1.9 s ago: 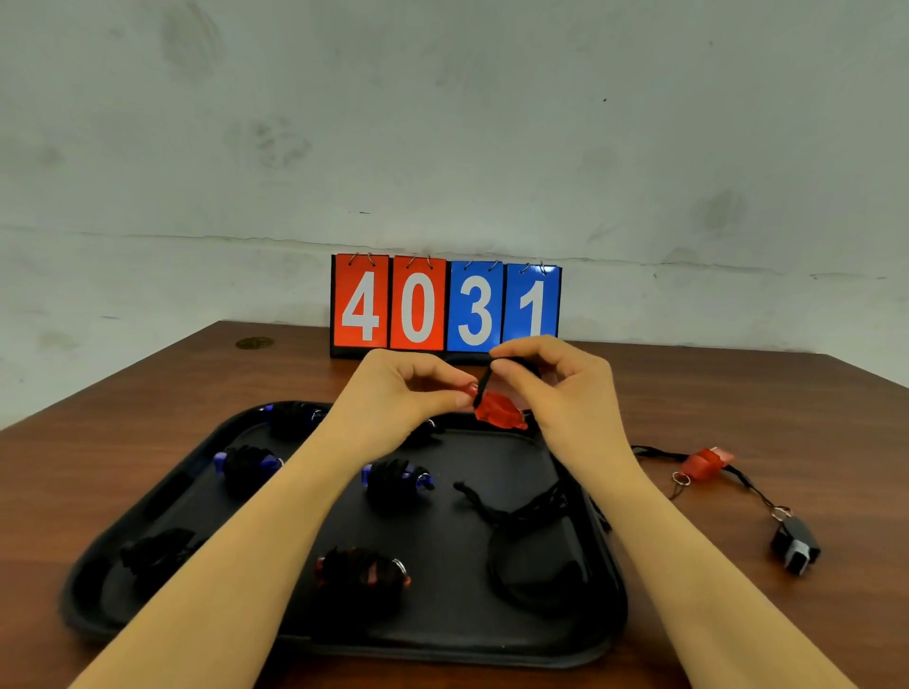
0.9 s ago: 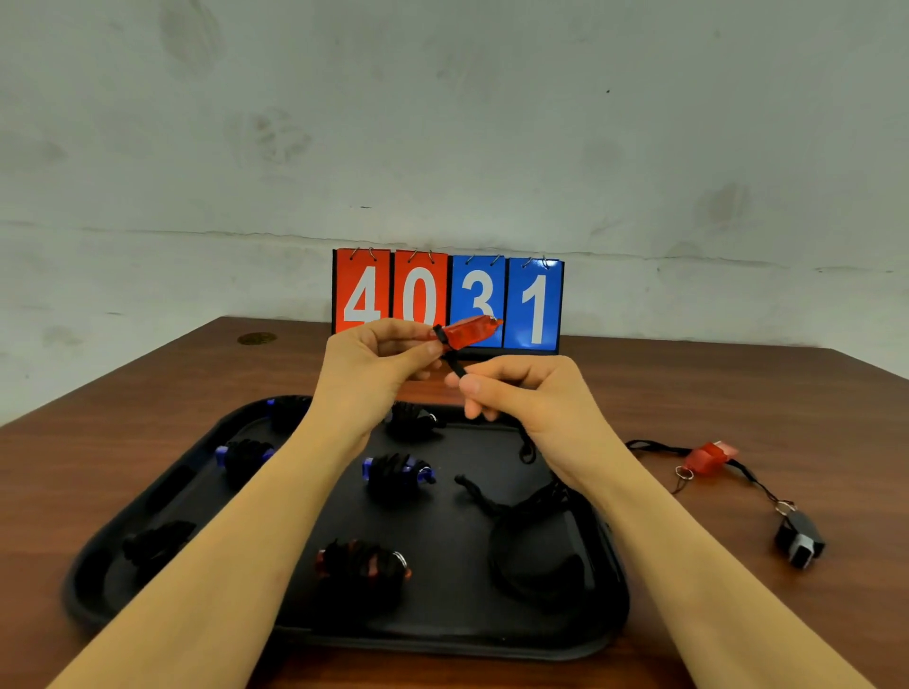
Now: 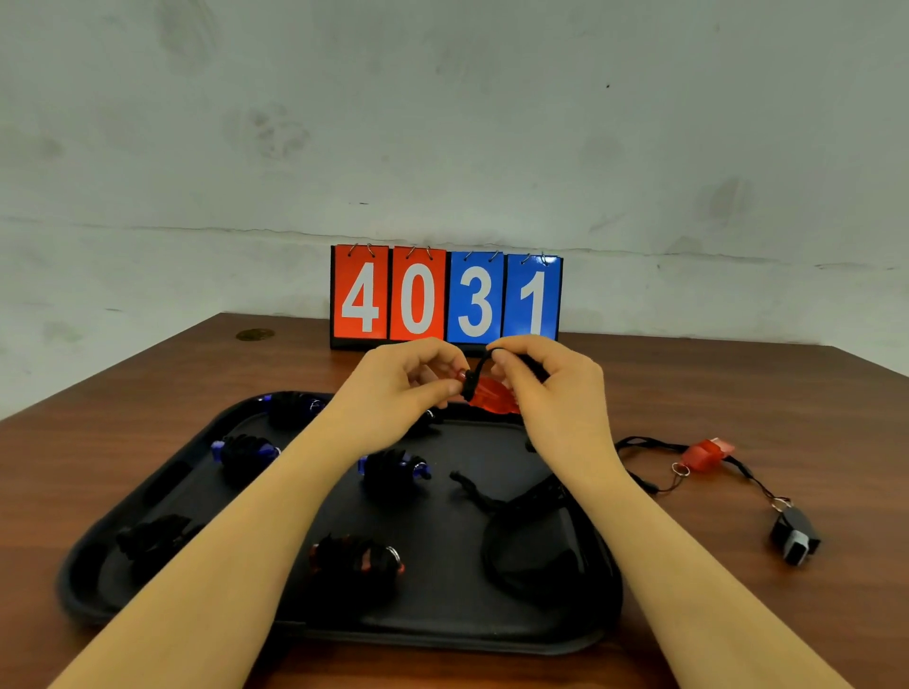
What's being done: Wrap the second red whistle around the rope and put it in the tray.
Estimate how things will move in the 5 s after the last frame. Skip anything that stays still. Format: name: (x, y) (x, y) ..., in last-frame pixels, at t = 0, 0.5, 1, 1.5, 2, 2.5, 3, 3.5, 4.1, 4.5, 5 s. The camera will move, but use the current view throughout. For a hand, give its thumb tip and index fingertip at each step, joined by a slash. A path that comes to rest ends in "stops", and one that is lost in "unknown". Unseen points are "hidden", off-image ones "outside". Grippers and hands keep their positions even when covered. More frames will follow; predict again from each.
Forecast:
red whistle with black lanyard: (491, 393) (486, 344) (451, 332) (463, 361) (485, 384) (494, 380) (467, 333) (450, 352) (486, 385) (493, 374) (470, 338)
left hand: (460, 381)/(475, 369) (449, 352)/(458, 328) (422, 336)/(425, 323) (437, 354)/(445, 341) (453, 372)/(466, 360) (460, 374)/(474, 358) (432, 345)/(438, 327) (424, 347)/(431, 332) (452, 377)/(465, 364) (457, 369)/(471, 353) (437, 344)/(440, 330)
right hand: (500, 350)/(489, 340) (478, 360)/(473, 366) (453, 377)/(441, 381) (484, 350)/(474, 346) (494, 348)/(485, 346) (499, 345)/(501, 336) (462, 372)/(455, 378) (475, 360)/(463, 373) (497, 352)/(490, 346) (499, 353)/(494, 347) (472, 373)/(469, 398)

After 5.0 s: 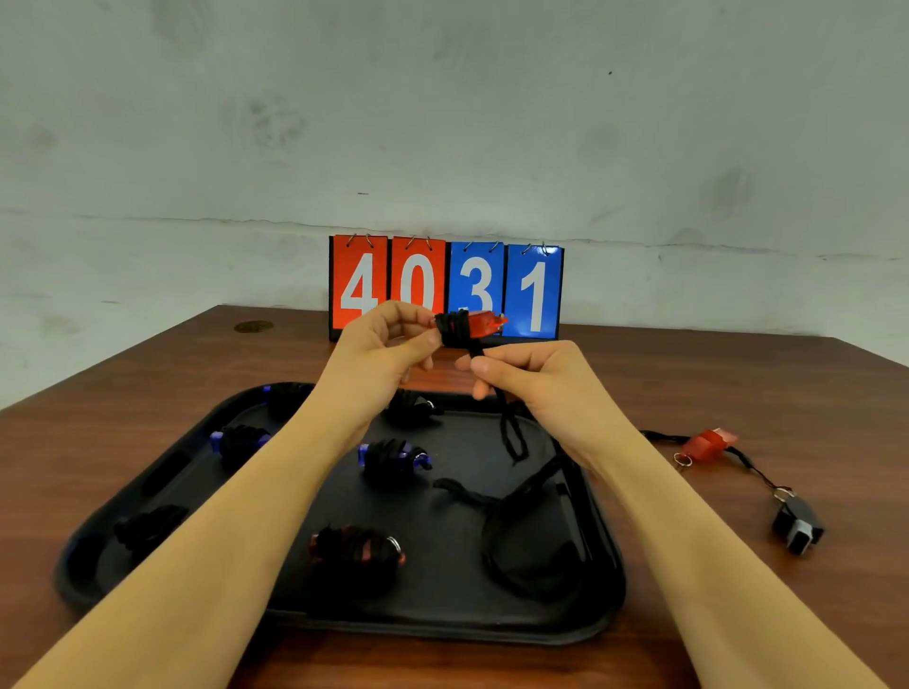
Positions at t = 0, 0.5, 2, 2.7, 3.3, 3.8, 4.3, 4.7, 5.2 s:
red whistle with black lanyard: (470, 327) (450, 346) (470, 321) (479, 346) (465, 360) (463, 363) (458, 366) stops
left hand: (437, 334)/(440, 319) (422, 339)/(426, 327) (437, 335)/(442, 317) (471, 353)/(472, 304) (478, 374)/(471, 348) (481, 377)/(471, 350) (476, 380)/(470, 354) (460, 382)/(473, 354) (464, 350)/(466, 350)
right hand: (473, 362)/(470, 387) (477, 355)/(470, 356) (504, 339)/(499, 324) (492, 345)/(490, 337) (488, 350)/(496, 345) (485, 345)/(488, 344) (489, 359)/(485, 355) (473, 375)/(479, 363) (474, 369)/(472, 360)

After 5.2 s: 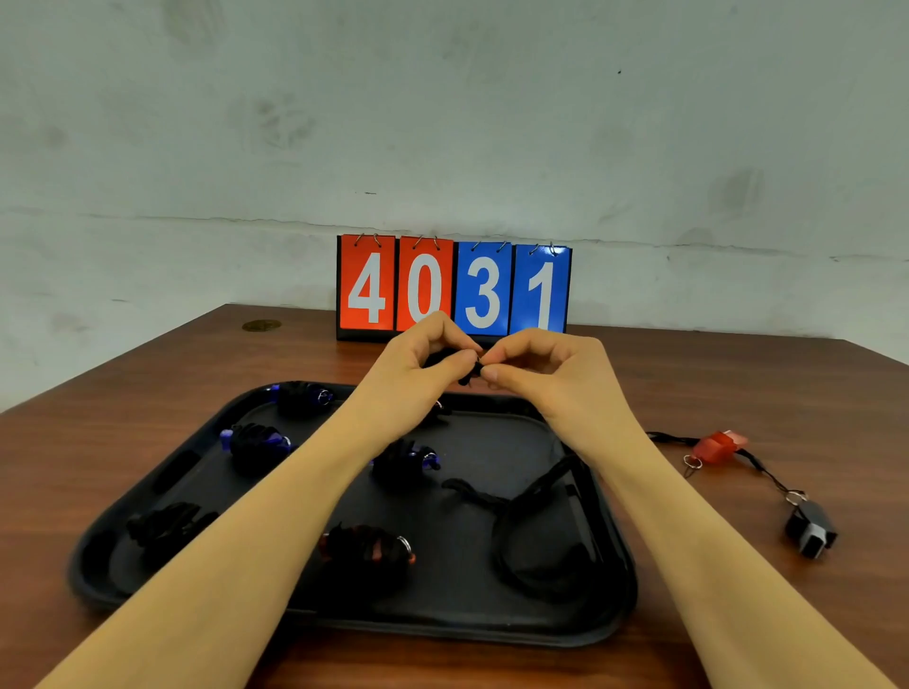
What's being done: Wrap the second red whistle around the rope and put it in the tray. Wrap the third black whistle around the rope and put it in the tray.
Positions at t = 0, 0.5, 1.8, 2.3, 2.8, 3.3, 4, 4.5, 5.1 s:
red whistle with black lanyard: (462, 367) (464, 369) (463, 365) (464, 369) (469, 365) (498, 382) (510, 409) (525, 414) (513, 417)
left hand: (473, 350)/(475, 350) (478, 355)/(478, 363) (483, 370)/(480, 344) (484, 374)/(484, 351) (482, 371)/(487, 351) (498, 394)/(502, 357) (505, 417)/(508, 387) (518, 405)/(512, 387) (614, 459)/(597, 428)
right hand: (484, 369)/(482, 361) (481, 373)/(483, 366) (489, 361)/(484, 332) (493, 363)/(493, 361) (502, 360)/(496, 359) (518, 367)/(520, 374) (528, 391)/(527, 398) (548, 389)/(538, 397) (623, 471)/(629, 445)

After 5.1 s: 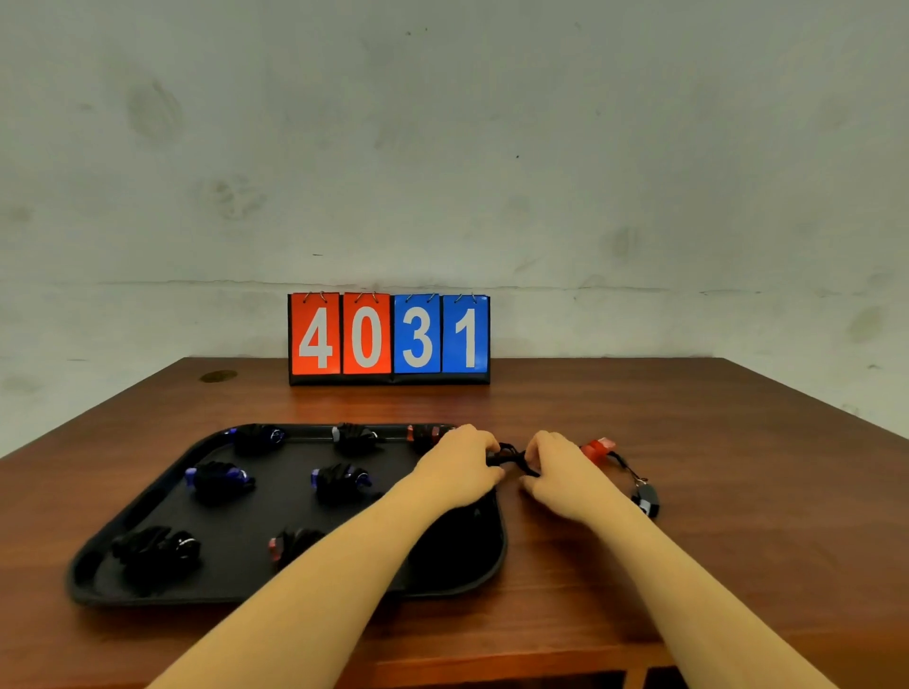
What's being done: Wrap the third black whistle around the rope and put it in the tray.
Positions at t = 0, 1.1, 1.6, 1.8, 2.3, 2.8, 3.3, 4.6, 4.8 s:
black whistle with black lanyard: (646, 501) hidden (523, 493) (525, 492) (422, 451) (382, 447) (404, 407) (396, 381) (391, 380)
red whistle with metal ring and lanyard: (596, 450) (558, 480) (566, 509) stops
left hand: (506, 465)/(498, 443) (465, 427)/(466, 435) (521, 432)/(509, 400) (523, 424)/(525, 427) (459, 351)/(462, 360) (421, 361)/(423, 370) (423, 371)/(423, 379) (381, 381)/(387, 364) (376, 385)/(379, 370)
right hand: (519, 475)/(525, 454) (531, 400)/(507, 401) (525, 375)/(520, 356) (534, 368)/(524, 352) (516, 386)/(517, 344) (440, 374)/(433, 373) (460, 337)/(462, 341) (473, 356)/(462, 348) (476, 357)/(463, 342)

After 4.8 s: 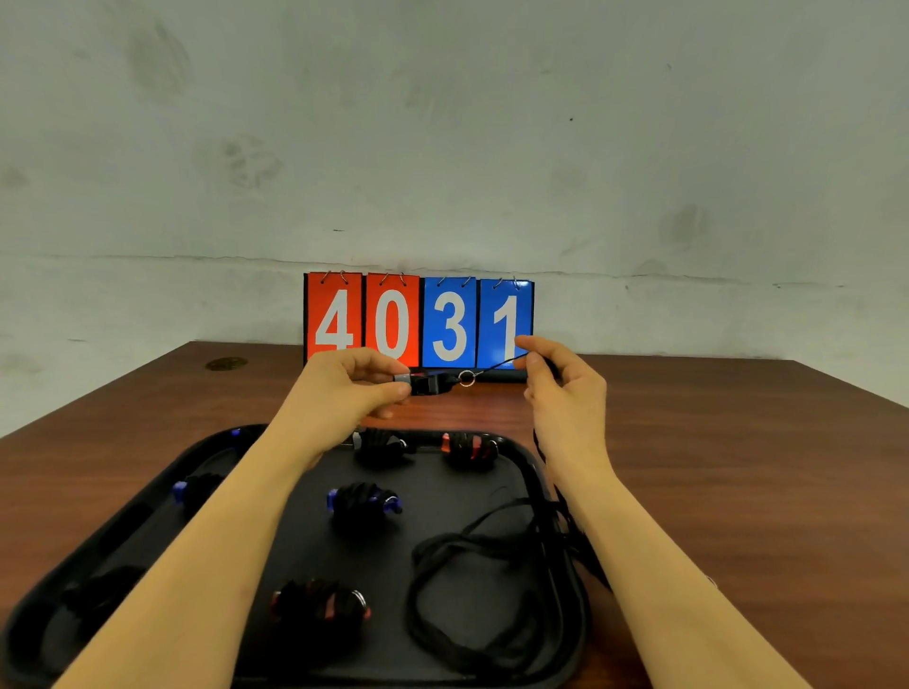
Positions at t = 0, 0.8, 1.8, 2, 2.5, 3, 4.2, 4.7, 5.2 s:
black whistle with black lanyard: (428, 382) (451, 376) (470, 432) (475, 421) (470, 379) (444, 376) (478, 389) (450, 368) (435, 379)
left hand: (409, 387)/(413, 369) (429, 382)/(431, 369) (446, 420)/(453, 404) (447, 416)/(454, 400) (438, 385)/(440, 367) (417, 373)/(417, 361) (448, 385)/(457, 368) (423, 365)/(428, 357) (412, 365)/(416, 358)
right hand: (534, 355)/(518, 336) (423, 421)/(413, 409) (465, 394)/(455, 383) (469, 388)/(460, 378) (454, 395)/(449, 392) (428, 402)/(418, 414) (478, 368)/(475, 359) (443, 402)/(432, 398) (440, 400)/(437, 403)

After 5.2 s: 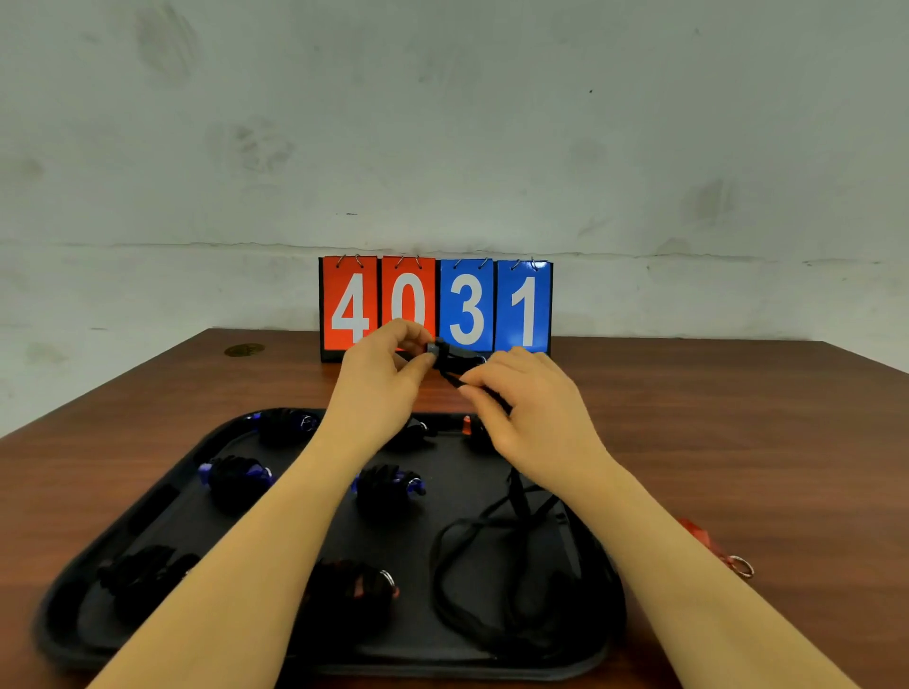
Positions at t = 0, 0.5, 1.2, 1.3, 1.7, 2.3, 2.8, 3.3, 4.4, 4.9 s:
black whistle with black lanyard: (457, 359) (470, 371) (492, 392) (493, 384) (480, 349) (453, 356) (470, 370) (486, 384) (459, 351) (452, 357)
left hand: (433, 346)/(437, 338) (446, 360)/(457, 351) (469, 380)/(479, 372) (468, 373)/(478, 363) (452, 351)/(459, 336) (428, 351)/(432, 339) (448, 361)/(455, 351) (462, 376)/(471, 369) (433, 342)/(435, 333) (430, 347)/(434, 336)
right hand: (464, 380)/(460, 383) (487, 360)/(479, 358) (500, 361)/(495, 354) (501, 357)/(498, 351) (477, 371)/(468, 384) (471, 375)/(460, 383) (488, 357)/(479, 355) (493, 363)/(489, 353) (460, 384)/(450, 377) (485, 366)/(475, 359)

